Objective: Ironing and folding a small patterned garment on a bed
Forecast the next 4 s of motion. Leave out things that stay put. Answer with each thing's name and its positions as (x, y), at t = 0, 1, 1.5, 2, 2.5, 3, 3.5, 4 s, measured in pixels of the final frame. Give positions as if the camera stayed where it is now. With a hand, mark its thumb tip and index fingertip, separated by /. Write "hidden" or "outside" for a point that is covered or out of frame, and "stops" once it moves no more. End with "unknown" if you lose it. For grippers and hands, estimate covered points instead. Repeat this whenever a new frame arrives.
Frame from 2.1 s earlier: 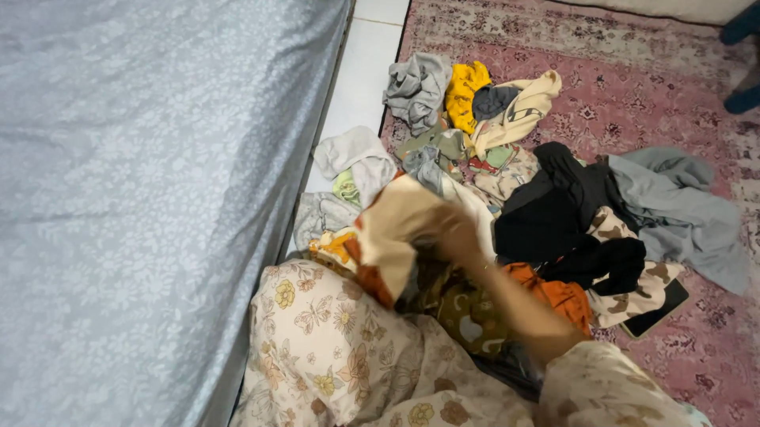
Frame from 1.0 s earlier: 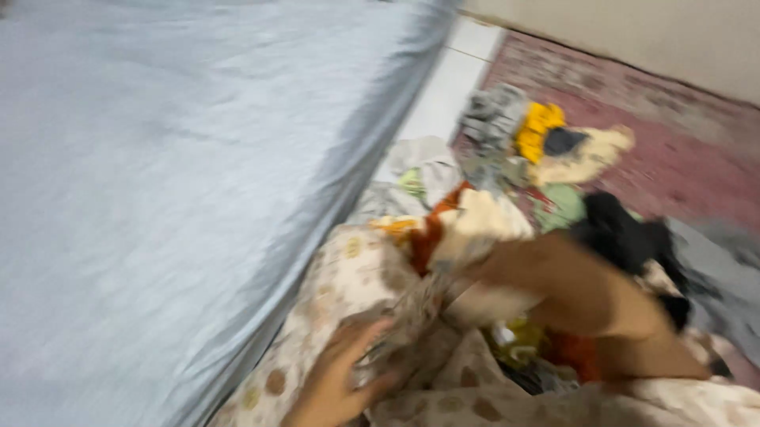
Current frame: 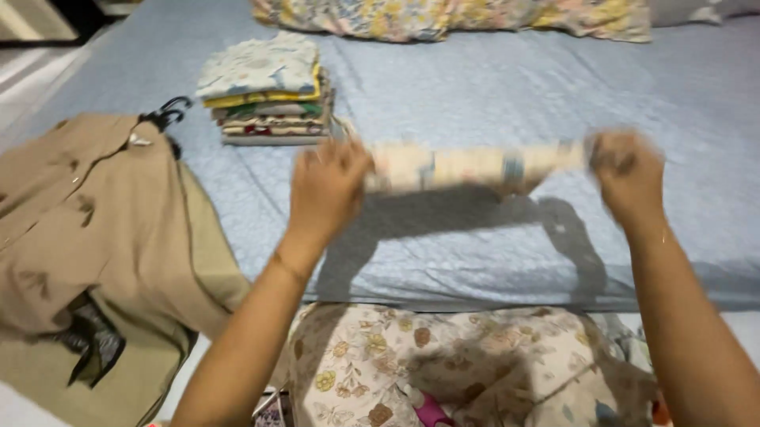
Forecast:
cream space-print T-shirt: (463, 167) (433, 234) (470, 39) (451, 141) (461, 172) (460, 194) stops
pink spray bottle: (431, 412) (431, 412) (431, 412) (431, 412) (431, 412) (431, 412) (417, 380) (426, 344)
left hand: (355, 187)/(367, 169) (343, 255)/(330, 227) (357, 4)/outside (373, 184)/(380, 170) (367, 229)/(377, 212) (392, 296)/(402, 282) (392, 326)/(403, 319) (430, 383)/(419, 337)
right hand: (600, 146)/(592, 161) (609, 245)/(596, 239) outside (552, 180)/(544, 176) (561, 240)/(549, 229) (460, 384)/(447, 366) (415, 386)/(412, 370) (443, 341)/(437, 334)

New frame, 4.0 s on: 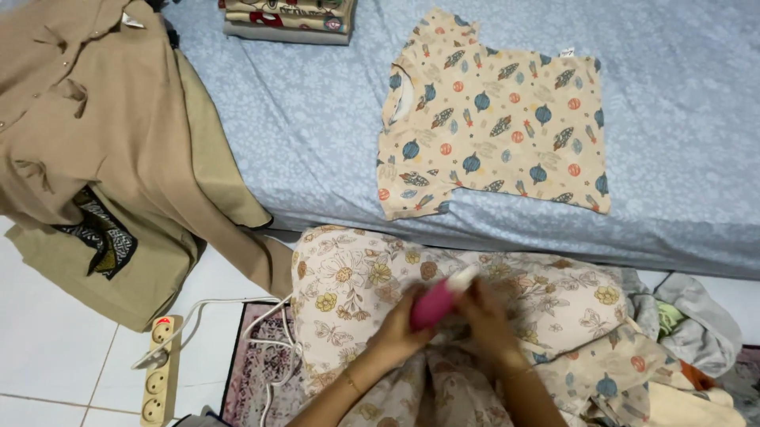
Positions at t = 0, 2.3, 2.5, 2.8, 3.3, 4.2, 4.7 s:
blue and white iron: hidden hidden (153, 402) (273, 244) (482, 150) (403, 135) (501, 140)
pink spray bottle: (439, 300) (502, 184) (477, 202) (455, 263) (418, 334) stops
right hand: (455, 292)/(449, 283) (488, 189)/(483, 148) (462, 210)/(451, 168) (443, 264)/(438, 228) (496, 273)/(487, 265) (387, 178)/(414, 116) (484, 181)/(518, 128)

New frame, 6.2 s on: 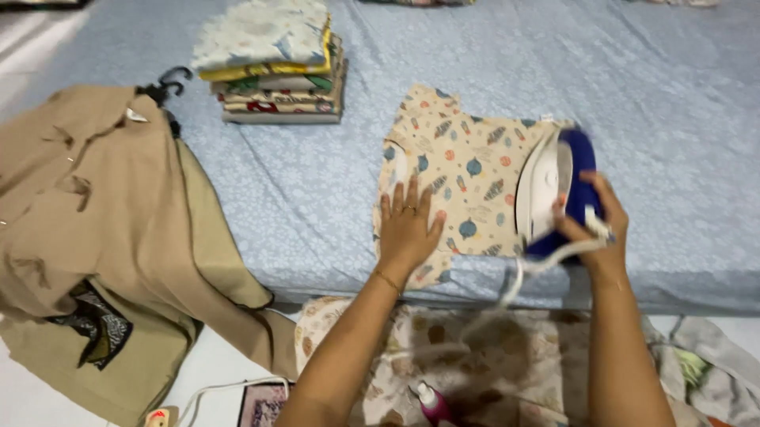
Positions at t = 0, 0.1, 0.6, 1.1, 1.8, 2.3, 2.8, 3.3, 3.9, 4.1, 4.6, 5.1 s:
blue and white iron: (556, 196) (539, 218) (423, 137) (437, 147) (430, 212) (399, 201) (451, 215) (540, 234) (534, 164) (560, 177) (466, 157) (573, 187)
left hand: (444, 214)/(429, 188) (440, 224)/(427, 193) (426, 266)/(408, 230) (425, 268)/(410, 231) (379, 252)/(368, 219) (361, 264)/(357, 234) (423, 194)/(423, 170) (448, 220)/(432, 194) (439, 221)/(421, 194) (441, 222)/(422, 195) (438, 220)/(420, 194) (435, 217)/(412, 189)
right hand: (557, 210)/(579, 177) (543, 242)/(564, 203) (427, 148)/(437, 112) (434, 158)/(447, 120) (421, 255)/(438, 201) (393, 230)/(406, 180) (443, 247)/(456, 202) (546, 271)/(561, 223) (536, 174)/(551, 135) (559, 198)/(580, 153) (465, 175)/(477, 135) (572, 196)/(595, 166)

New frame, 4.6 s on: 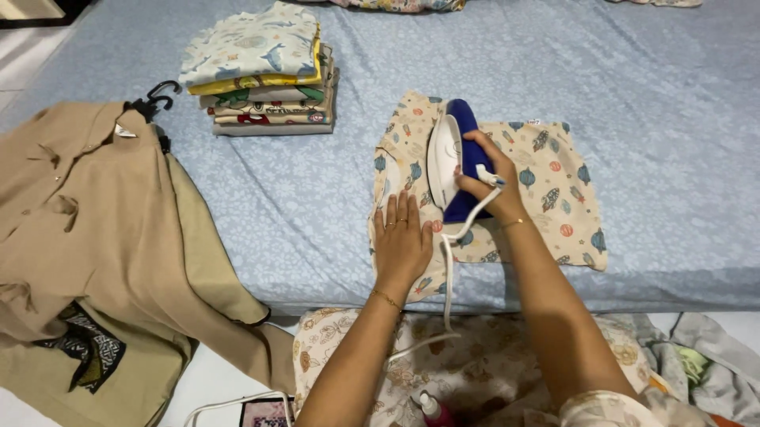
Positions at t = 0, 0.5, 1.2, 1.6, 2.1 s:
blue and white iron: (456, 161) (563, 188) (413, 155) (408, 171) (452, 204)
left hand: (431, 226)/(413, 199) (428, 223)/(405, 195) (400, 223)/(383, 197) (373, 225)/(351, 201) (375, 241)/(359, 210)
right hand: (456, 180)/(466, 139) (563, 197)/(584, 167) (413, 166)/(424, 129) (404, 200)/(414, 156) (457, 232)/(465, 186)

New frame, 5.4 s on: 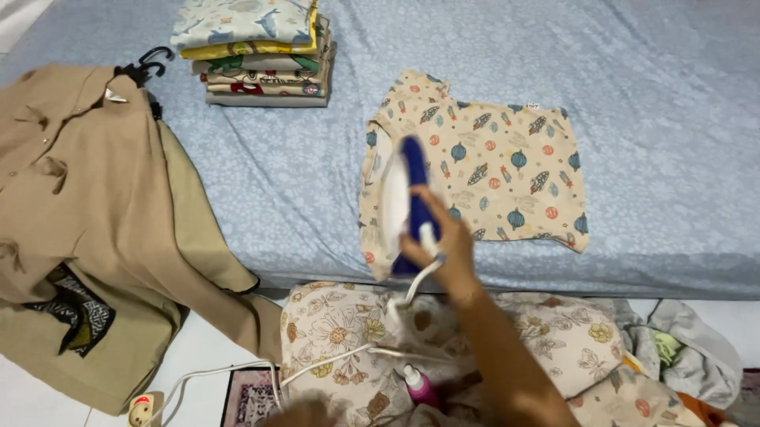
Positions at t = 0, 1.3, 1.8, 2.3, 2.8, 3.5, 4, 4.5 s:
blue and white iron: (406, 208) (422, 112) (414, 127) (397, 222) (401, 206) (585, 200) (434, 164) (479, 148)
left hand: (348, 382)/(327, 411) (409, 226)/(397, 195) (388, 272)/(368, 239) (381, 277)/(369, 250) (374, 216)/(379, 197) (439, 206)/(418, 181) (383, 199)/(374, 177) (378, 195)/(376, 181)
right hand: (405, 237)/(413, 194) (415, 125)/(427, 85) (414, 141)/(420, 105) (400, 257)/(406, 210) (401, 238)/(405, 187) (575, 225)/(603, 183) (436, 199)/(442, 151) (479, 171)/(491, 131)

